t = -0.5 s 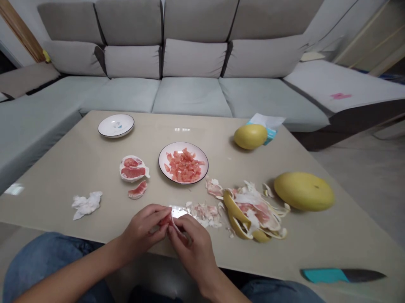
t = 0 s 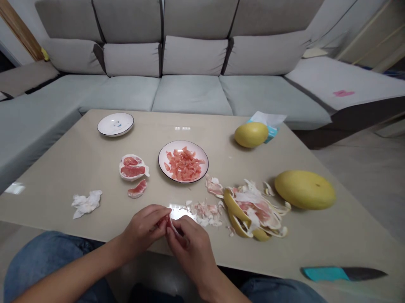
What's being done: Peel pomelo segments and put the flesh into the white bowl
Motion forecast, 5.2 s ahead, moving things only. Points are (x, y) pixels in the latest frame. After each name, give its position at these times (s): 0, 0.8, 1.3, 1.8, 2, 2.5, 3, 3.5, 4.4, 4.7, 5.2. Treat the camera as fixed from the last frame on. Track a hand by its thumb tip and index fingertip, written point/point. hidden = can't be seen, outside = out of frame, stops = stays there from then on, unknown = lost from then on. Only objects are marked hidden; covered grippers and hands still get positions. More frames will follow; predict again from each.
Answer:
left hand: (163, 219)/(172, 212) (169, 217)/(174, 209) (164, 217)/(173, 215) (161, 214)/(169, 213) (160, 212)/(167, 211) (166, 211)/(170, 208) (166, 211)/(167, 209) (167, 209)/(165, 206) (166, 214)/(166, 210) (170, 220)/(165, 212) (168, 218)/(167, 214)
right hand: (170, 228)/(167, 232) (174, 224)/(169, 228) (173, 229)/(168, 229) (172, 228)/(167, 230) (170, 225)/(166, 229) (174, 216)/(171, 222) (174, 218)/(170, 223) (173, 215)/(171, 221) (171, 214)/(171, 218) (170, 217)/(169, 221) (173, 216)/(171, 221)

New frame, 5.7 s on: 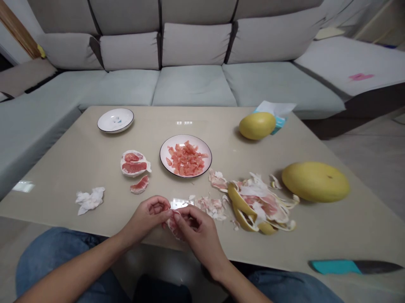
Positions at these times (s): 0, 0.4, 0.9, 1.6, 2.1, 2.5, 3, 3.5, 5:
pink pomelo segment with membrane: (173, 222) (176, 225) (178, 223) (176, 215) (166, 210) (159, 212) (161, 220) (159, 218) (157, 204)
small chunk of pink pomelo flesh: hidden hidden hidden hidden hidden hidden hidden (172, 217) (164, 194)
left hand: (174, 210)/(170, 209) (171, 210)/(172, 211) (169, 206)/(170, 207) (171, 214)/(168, 191) (167, 206)/(163, 191) (168, 214)/(167, 201) (169, 221)/(169, 208) (169, 216)/(166, 204) (166, 206)/(169, 193)
right hand: (174, 213)/(172, 218) (174, 212)/(173, 217) (176, 210)/(174, 214) (180, 206)/(177, 204) (170, 214)/(172, 209) (170, 223)/(170, 210) (175, 219)/(172, 219) (184, 206)/(178, 210) (178, 207)/(176, 206)

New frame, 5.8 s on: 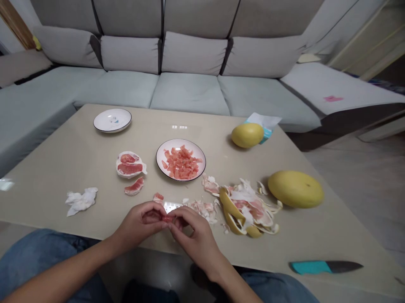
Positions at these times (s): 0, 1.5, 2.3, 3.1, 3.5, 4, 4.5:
pink pomelo segment with membrane: (158, 218) (152, 213) (157, 217) (157, 217) (156, 218) (157, 221) (153, 217)
small chunk of pink pomelo flesh: (158, 198) (158, 198) (167, 208) (165, 213) (164, 214) (167, 213) (163, 207)
left hand: (168, 225)/(166, 218) (160, 200)/(151, 197) (163, 208)/(164, 206) (162, 215)/(163, 208) (165, 215)/(160, 208) (163, 213)/(157, 205) (160, 207)/(154, 200)
right hand: (171, 223)/(166, 217) (181, 199)/(175, 196) (164, 210)/(164, 207) (168, 215)/(164, 215) (168, 214)/(166, 216) (181, 195)/(181, 199) (185, 175)/(178, 172)

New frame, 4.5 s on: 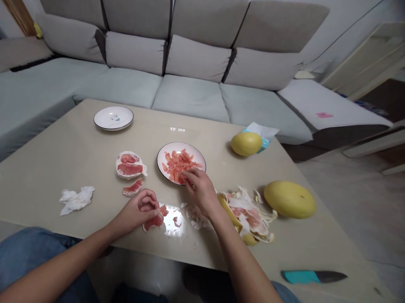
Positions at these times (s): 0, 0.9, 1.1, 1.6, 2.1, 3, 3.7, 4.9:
pink pomelo segment with membrane: (153, 221) (145, 216) (145, 216) (146, 218) (155, 229) (151, 231) (151, 230) (154, 225)
small chunk of pink pomelo flesh: (163, 210) (159, 201) (159, 201) (160, 201) (164, 220) (166, 215) (167, 213) (165, 220)
left hand: (160, 210)/(154, 202) (156, 201)/(153, 197) (156, 201)/(153, 196) (157, 204)/(152, 197) (166, 217)/(162, 211) (166, 217)/(167, 220) (166, 218)/(165, 224) (163, 223)/(167, 227)
right hand: (186, 179)/(179, 175) (178, 218)/(173, 222) (180, 217)/(176, 220) (194, 177)/(187, 173) (166, 220)/(165, 217) (167, 221)/(167, 214) (176, 216)/(172, 211) (169, 225)/(165, 217)

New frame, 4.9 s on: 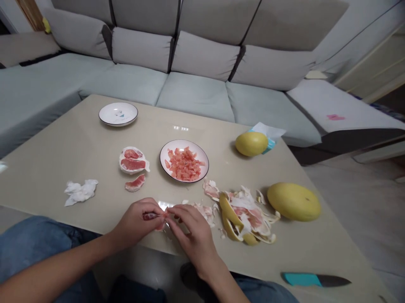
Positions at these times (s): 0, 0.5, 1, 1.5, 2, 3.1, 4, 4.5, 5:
pink pomelo segment with membrane: (155, 220) (155, 225) (157, 234) (155, 223) (154, 227) (149, 217) (154, 220) (152, 224) (152, 225)
small chunk of pink pomelo flesh: (166, 215) (167, 221) (167, 227) (168, 217) (167, 219) (164, 205) (165, 215) (166, 217) (166, 219)
left hand: (164, 218)/(167, 222) (163, 221)/(169, 226) (167, 233)/(168, 239) (165, 219)/(167, 226) (165, 224)/(166, 235) (164, 206)/(162, 212) (163, 219)/(168, 221) (162, 223)/(169, 225) (164, 224)/(169, 229)
right hand: (170, 220)/(166, 212) (172, 225)/(167, 225) (170, 233)/(169, 232) (174, 220)/(177, 214) (171, 222)/(166, 218) (190, 173)/(186, 171) (169, 219)/(165, 213) (169, 222)/(164, 218) (171, 223)/(164, 218)

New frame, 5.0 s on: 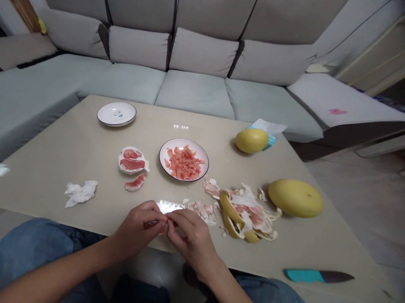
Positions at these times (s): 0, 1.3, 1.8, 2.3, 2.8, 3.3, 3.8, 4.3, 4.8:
pink pomelo segment with membrane: (153, 225) (157, 225) (151, 225) (151, 226) (156, 234) (150, 223) (158, 222) (162, 222) (162, 223)
left hand: (164, 223)/(169, 228) (167, 220)/(170, 222) (166, 211)/(167, 214) (164, 213)/(166, 218) (167, 231)/(168, 238) (164, 209)/(164, 213) (165, 215)/(169, 217) (166, 219)/(170, 222) (167, 219)/(171, 221)
right hand: (171, 222)/(164, 217) (173, 215)/(169, 216) (190, 179)/(187, 178) (171, 206)/(166, 198) (170, 215)/(165, 220) (189, 179)/(183, 176) (167, 215)/(167, 216) (169, 219)/(167, 218) (167, 219)/(167, 219)

